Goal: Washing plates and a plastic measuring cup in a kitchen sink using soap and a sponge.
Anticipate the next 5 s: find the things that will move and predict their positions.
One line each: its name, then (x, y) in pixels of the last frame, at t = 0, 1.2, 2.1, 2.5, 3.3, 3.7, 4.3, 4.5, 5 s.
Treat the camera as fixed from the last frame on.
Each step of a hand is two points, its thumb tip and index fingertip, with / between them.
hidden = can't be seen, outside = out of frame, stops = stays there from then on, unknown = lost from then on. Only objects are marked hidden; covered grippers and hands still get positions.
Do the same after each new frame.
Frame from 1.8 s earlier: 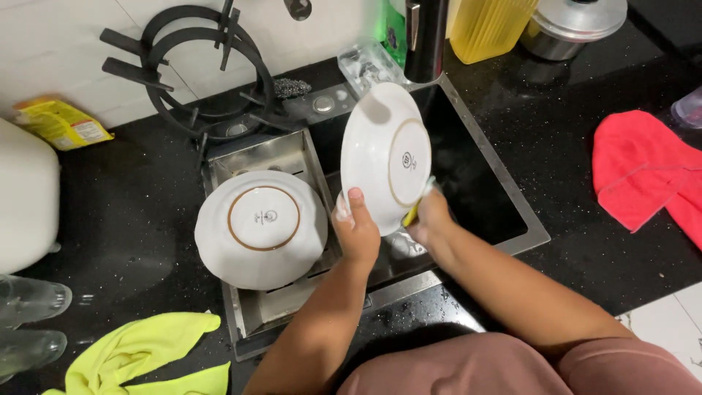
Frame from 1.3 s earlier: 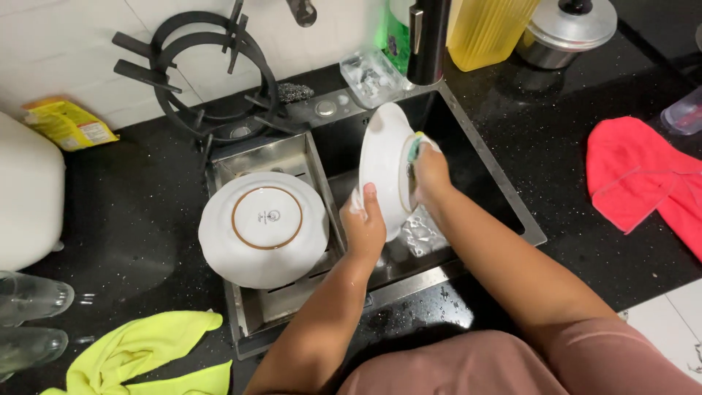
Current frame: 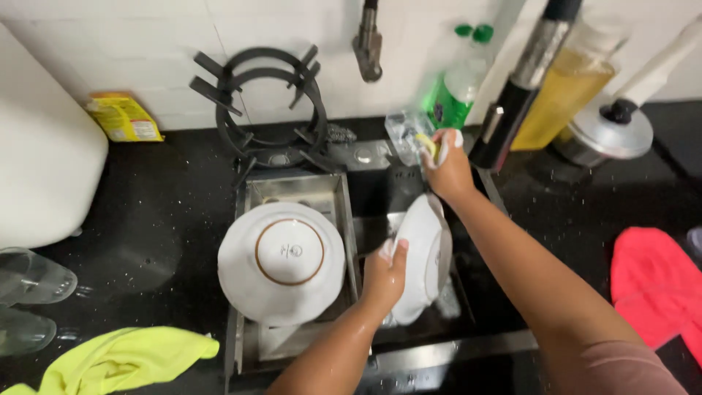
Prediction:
white plate with pale foot ring: (420, 259) (410, 261) (414, 265) (416, 267) (416, 257) (413, 252) (415, 243) (419, 238) (442, 246)
metal tap valve handle: (369, 49) (371, 56) (372, 64) stops
left hand: (402, 242)/(403, 250) (407, 246)/(400, 260) (407, 245)/(407, 253) (402, 244)/(406, 248) (397, 239)/(401, 248) (381, 232)/(394, 237) (378, 233)/(392, 231) (370, 231)/(384, 228) (385, 235)/(377, 228)
right hand: (424, 152)/(433, 138) (384, 45)/(382, 41) (422, 216)/(425, 208) (411, 234)/(422, 211) (424, 214)/(428, 202) (419, 223)/(422, 200) (456, 214)/(447, 203) (472, 225)/(455, 223) (505, 232)/(486, 231)

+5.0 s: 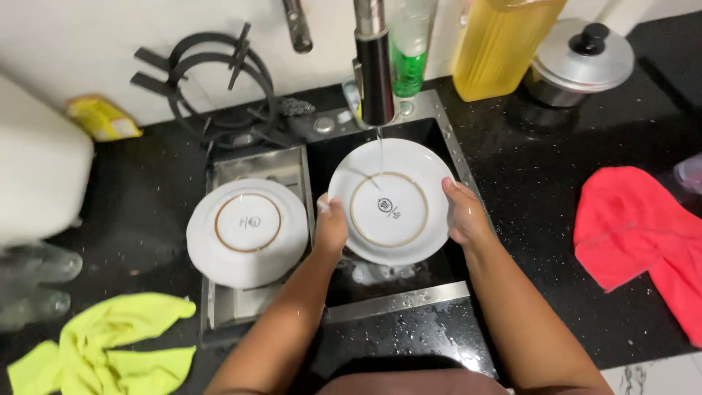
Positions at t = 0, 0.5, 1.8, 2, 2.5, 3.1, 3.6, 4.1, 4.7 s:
white plate with pale foot ring: (391, 202) (380, 203) (394, 195) (394, 204) (394, 197) (399, 190) (385, 197) (367, 201) (389, 222)
left hand: (336, 198)/(334, 193) (391, 182)/(365, 174) (349, 182)/(340, 171) (381, 189)/(369, 173) (369, 194)/(349, 182) (385, 208)/(365, 179) (365, 189)/(343, 192) (333, 205)/(334, 195) (354, 209)/(356, 202)
right hand: (444, 179)/(429, 181) (408, 200)/(404, 201) (433, 196)/(421, 191) (435, 196)/(424, 190) (443, 190)/(433, 182) (457, 188)/(437, 181) (415, 208)/(416, 212) (380, 251)/(372, 217) (343, 168)/(348, 176)

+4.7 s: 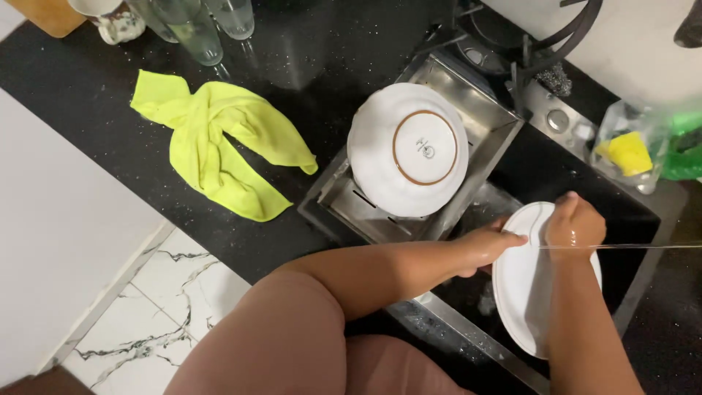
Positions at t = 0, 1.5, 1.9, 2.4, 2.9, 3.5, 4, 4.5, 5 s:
white plate with pale foot ring: (543, 280) (531, 276) (535, 238) (532, 235) (533, 244) (524, 240) (522, 253) (514, 249) (554, 267)
left hand: (527, 238)/(521, 226) (497, 262)/(510, 220) (499, 240)/(497, 197) (499, 238)/(497, 195) (501, 241)/(499, 198) (495, 238)/(491, 198) (495, 239)/(494, 206) (506, 240)/(511, 204) (508, 222)/(512, 224)
right hand: (560, 193)/(547, 201) (558, 207)/(549, 207) (504, 224)/(546, 196) (512, 234)/(544, 207) (501, 238)/(525, 206) (529, 238)/(558, 213) (506, 233)/(533, 207) (541, 248)/(544, 250) (603, 315)/(603, 291)

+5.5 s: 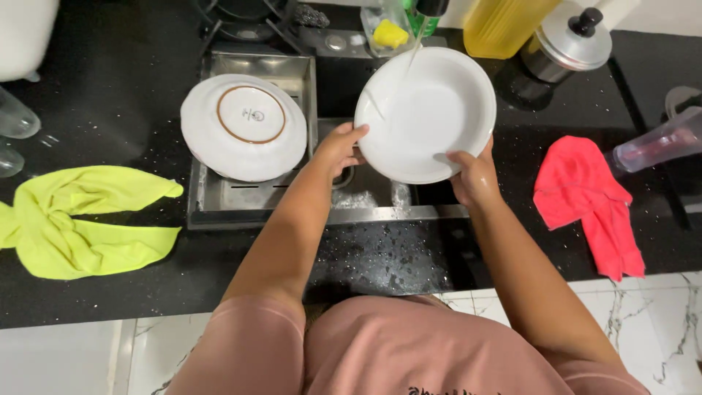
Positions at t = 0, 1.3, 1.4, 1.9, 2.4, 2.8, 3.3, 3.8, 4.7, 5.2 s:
white plate with pale foot ring: (424, 114) (401, 126) (402, 129) (381, 113) (385, 118) (403, 132) (384, 112) (400, 126) (395, 125) (405, 136)
left hand: (365, 124)/(368, 126) (348, 114)/(364, 120) (345, 116)/(362, 121) (333, 109)/(347, 110) (334, 117)/(351, 118) (347, 117)/(364, 122) (332, 112)/(349, 113) (340, 117)/(361, 118) (339, 120)/(359, 121) (348, 121)/(370, 126)
right hand: (448, 156)/(476, 117) (381, 123)/(394, 83) (357, 127)/(361, 88) (397, 121)/(402, 87) (366, 158)/(353, 129) (382, 104)/(395, 68) (378, 163)/(371, 132) (344, 114)/(344, 78) (360, 145)/(347, 112) (365, 109)/(368, 74)

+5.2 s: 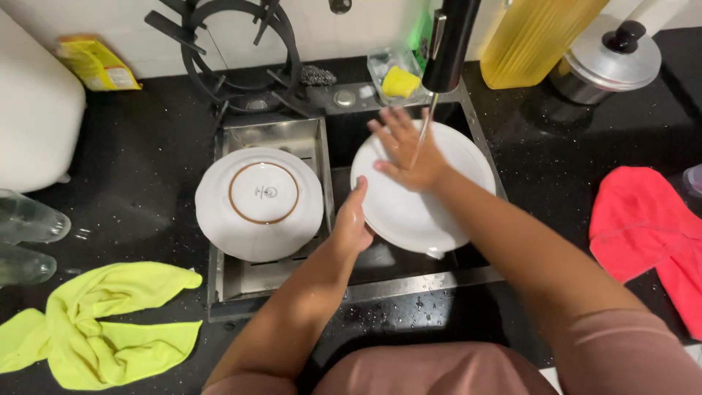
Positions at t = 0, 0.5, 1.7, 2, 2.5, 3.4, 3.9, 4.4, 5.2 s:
white plate with pale foot ring: (422, 185) (411, 177) (448, 202) (449, 199) (441, 192) (365, 131) (284, 188) (271, 195) (267, 203)
left hand: (361, 179)/(384, 177) (355, 179)/(370, 176) (435, 216)/(416, 181) (447, 203)/(434, 167) (413, 138)/(396, 139) (335, 138)/(369, 79) (271, 217)/(333, 203) (234, 231)/(299, 228) (224, 231)/(296, 232)
right hand: (377, 166)/(376, 130) (427, 129)/(444, 133) (487, 222)/(479, 209) (490, 226)/(482, 214) (476, 226)/(474, 206) (426, 190)/(413, 175) (429, 198)/(413, 188) (437, 203)/(422, 194) (447, 206)/(435, 198)

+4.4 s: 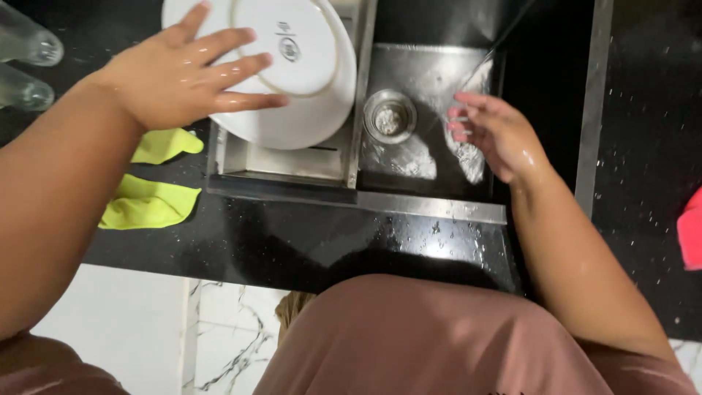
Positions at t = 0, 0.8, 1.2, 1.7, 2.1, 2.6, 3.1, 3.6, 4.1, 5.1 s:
yellow and green sponge: outside outside outside outside outside outside outside outside outside (426, 98)
clear plastic measuring cup: outside outside outside outside outside outside outside (560, 103) (431, 77) (443, 57)
left hand: (213, 89)/(288, 103) (206, 87)/(291, 108) (350, 52)/outside outside (476, 65)/(483, 22) (492, 195)/(484, 168) (486, 189)/(471, 163) (455, 130)/(456, 117) (445, 95)/(423, 68) (410, 44)/(415, 34)
right hand: (472, 112)/(458, 98) (485, 121)/(475, 107) (476, 179)/(473, 169) (484, 182)/(486, 175) (494, 171)/(498, 155) outside outside (644, 116)/(646, 94) outside (445, 111)/(428, 72)

